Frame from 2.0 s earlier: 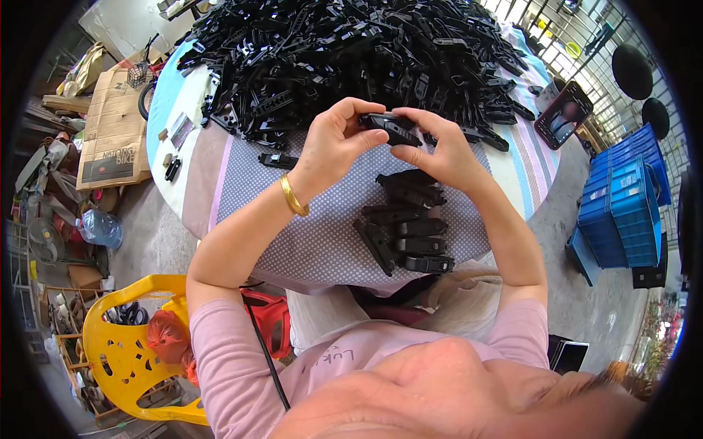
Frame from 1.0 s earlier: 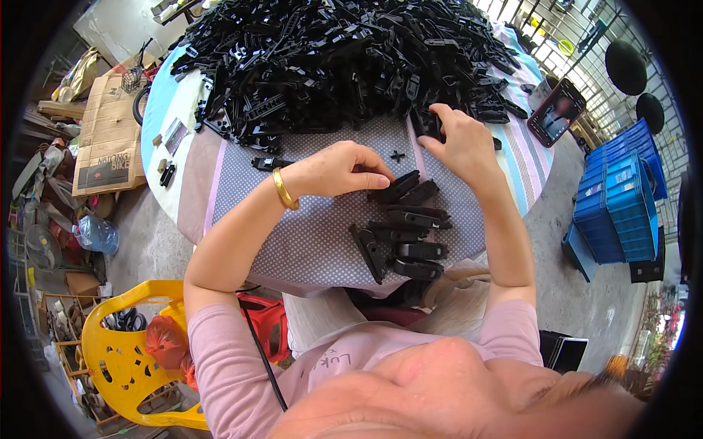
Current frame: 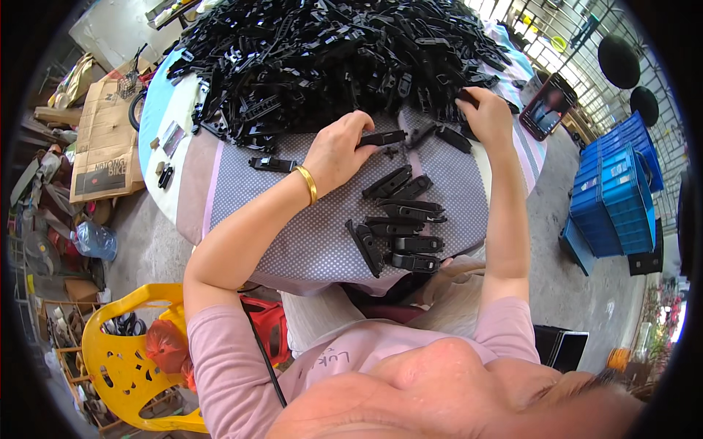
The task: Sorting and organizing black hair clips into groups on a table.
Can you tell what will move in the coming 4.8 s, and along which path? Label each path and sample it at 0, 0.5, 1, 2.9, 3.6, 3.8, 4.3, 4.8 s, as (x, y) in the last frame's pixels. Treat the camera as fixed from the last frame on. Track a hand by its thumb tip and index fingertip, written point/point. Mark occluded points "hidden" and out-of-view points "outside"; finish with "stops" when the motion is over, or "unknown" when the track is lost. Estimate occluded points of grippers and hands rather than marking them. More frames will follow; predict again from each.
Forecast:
black hair clip: (381, 138) (365, 132) (361, 133) (412, 195) stops
black hair clip: hidden hidden hidden (387, 134) (370, 133) (365, 130) (369, 124) (372, 124)
left hand: (372, 150)/(370, 126) (368, 141)/(375, 119) (377, 143)/(375, 116) (378, 150)/(386, 135) (369, 141)/(377, 123) (366, 137)/(374, 121) (350, 118)/(361, 106) (364, 137)/(361, 105)
right hand: (460, 100)/(462, 89) (399, 127)/(395, 105) (394, 130)/(398, 116) (392, 143)/(390, 116) (482, 106)/(489, 94) (440, 100)/(439, 79) (381, 143)/(380, 120) (385, 141)/(382, 113)

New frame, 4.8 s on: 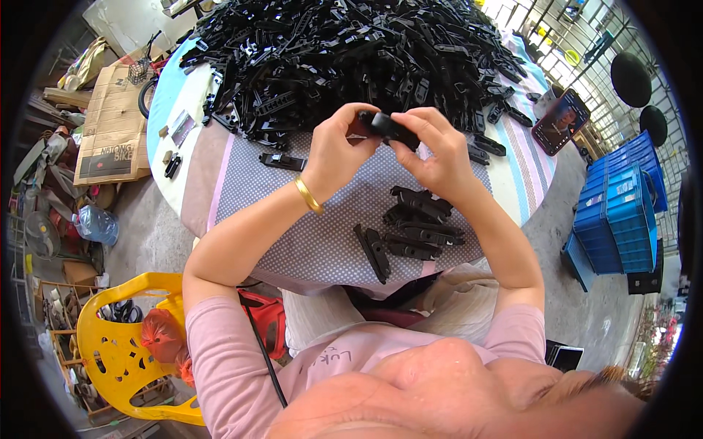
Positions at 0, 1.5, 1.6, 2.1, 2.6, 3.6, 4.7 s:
black hair clip: (388, 128) (410, 188) (406, 191) (406, 191) (406, 191) hidden hidden
black hair clip: hidden (468, 145) (456, 144) (416, 129) (386, 131) (392, 188) (389, 172)
black hair clip: hidden hidden hidden hidden hidden (331, 123) (388, 134)
left hand: (377, 141)/(377, 109) (389, 193)/(393, 180) (378, 163)/(376, 150) (354, 114)/(355, 100) (383, 141)/(379, 118) (323, 129)/(324, 112) (382, 146)/(381, 122)
right hand: (399, 146)/(398, 118) (466, 160)/(467, 140) (453, 157)/(457, 140) (404, 144)/(406, 118) (391, 151)/(389, 125) (408, 184)/(405, 171) (406, 150)/(399, 126)

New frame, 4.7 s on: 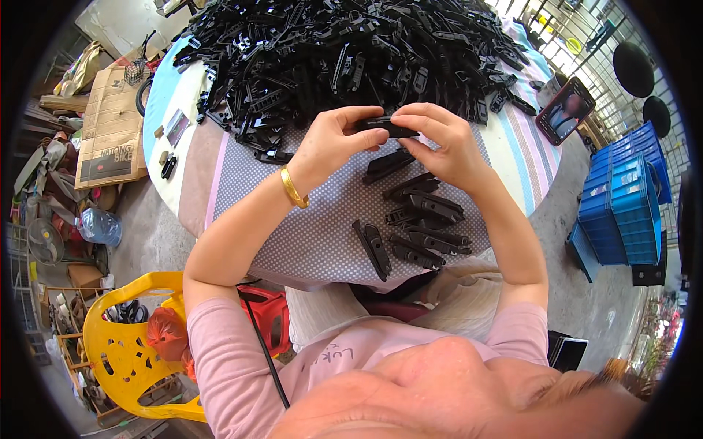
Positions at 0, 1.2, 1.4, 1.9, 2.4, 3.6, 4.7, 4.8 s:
black hair clip: (387, 126) (397, 186) (397, 186) (397, 186) (397, 186) (397, 186) hidden hidden
black hair clip: hidden (363, 131) (366, 126) (379, 118) (387, 122) (393, 178) stops
left hand: (381, 138)/(380, 113) (357, 141)/(358, 121) (378, 141)/(368, 112) (360, 102)/(377, 109) (377, 121)/(383, 108) (277, 106)/(270, 89) (387, 143)/(390, 123) (389, 149)/(390, 126)
right hand: (407, 142)/(398, 117) (459, 107)/(460, 99) (477, 111)/(484, 96) (490, 104)/(492, 84) (396, 140)/(392, 118) (420, 132)/(428, 134) (419, 105)/(407, 104) (417, 106)/(406, 105)

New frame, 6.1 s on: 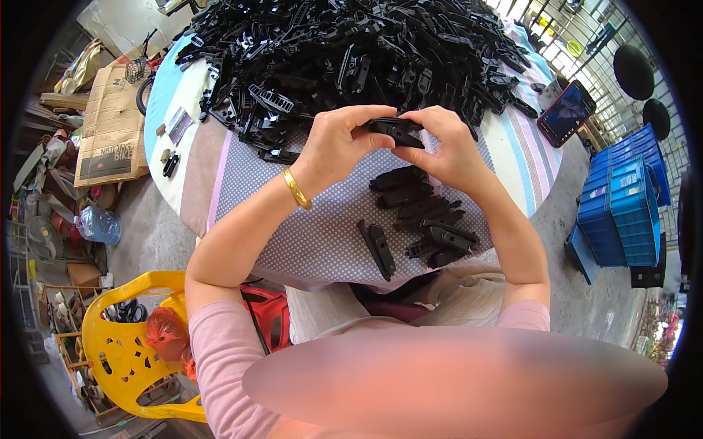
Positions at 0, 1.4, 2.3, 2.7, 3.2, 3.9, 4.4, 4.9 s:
black hair clip: (394, 131) (403, 194) stops
black hair clip: hidden (389, 136) (393, 136) (395, 144) (388, 211) stops
black hair clip: hidden hidden hidden hidden (471, 120) (396, 108) (397, 126) (392, 121)
left hand: (383, 143)/(390, 112) (376, 115)/(384, 114) (382, 151)/(389, 121) (389, 162)/(397, 135) (360, 94)/(363, 62) (364, 117)/(366, 95) (390, 137)/(388, 113) (392, 135)/(388, 105)
right hand: (401, 158)/(405, 119) (412, 136)/(403, 121) (403, 149)/(413, 107) (405, 163)/(408, 139) (482, 119)/(469, 102) (421, 123)/(409, 103) (414, 119)/(394, 115) (409, 120)/(400, 106)

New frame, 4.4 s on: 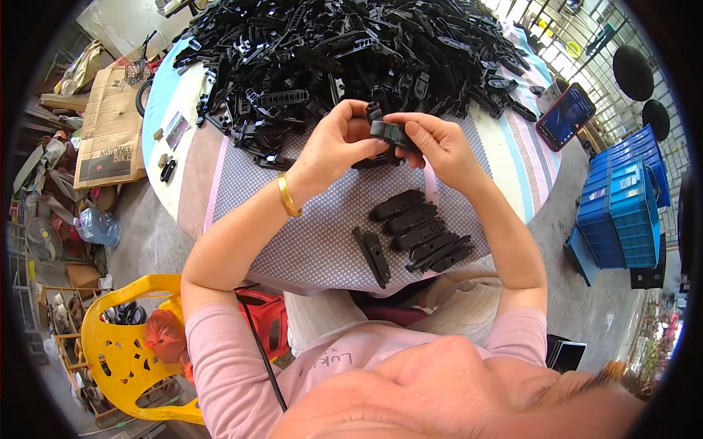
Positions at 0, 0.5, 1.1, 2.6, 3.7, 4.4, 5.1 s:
black hair clip: hidden hidden hidden (338, 124) (381, 123) (381, 130) (389, 202)
left hand: (384, 143)/(382, 119) (386, 141)/(382, 110) (380, 142)/(382, 116) (322, 77)/(326, 62) (367, 129)/(370, 113) (365, 145)/(376, 114) (284, 174)/(267, 102)
right hand: (408, 125)/(389, 120) (404, 125)/(394, 111) (394, 159)/(403, 125) (357, 151)/(350, 121) (382, 134)/(381, 111) (385, 149)/(388, 122) (385, 160)/(381, 147)

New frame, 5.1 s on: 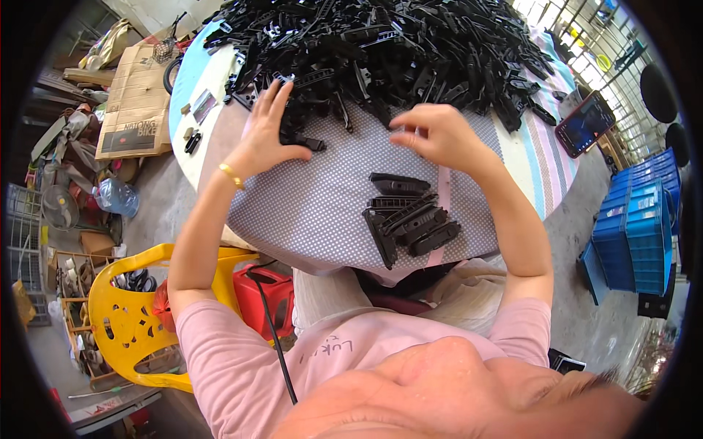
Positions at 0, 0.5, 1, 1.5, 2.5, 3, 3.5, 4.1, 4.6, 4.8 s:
black hair clip: hidden hidden hidden (408, 107) (403, 116) (403, 128) (414, 173) stops
black hair clip: hidden hidden (457, 126) hidden hidden hidden (446, 136) (414, 106) (403, 112) (402, 107)
left hand: (305, 153)/(293, 84) (375, 116)/(338, 62) (389, 124)/(377, 78) (385, 117)/(376, 100) (391, 129)/(396, 92) (395, 142)/(405, 119) (398, 139)/(413, 120) (387, 92)/(385, 85) (385, 101)/(394, 99) (391, 112)/(393, 95)
right hand: (401, 147)/(399, 134) (453, 110)/(451, 93) (452, 109)/(456, 94) (417, 113)/(417, 87) (408, 128)/(412, 88) (431, 128)/(430, 99) (454, 148)/(452, 129) (413, 121)/(415, 96) (400, 125)/(408, 103) (400, 129)/(404, 98)

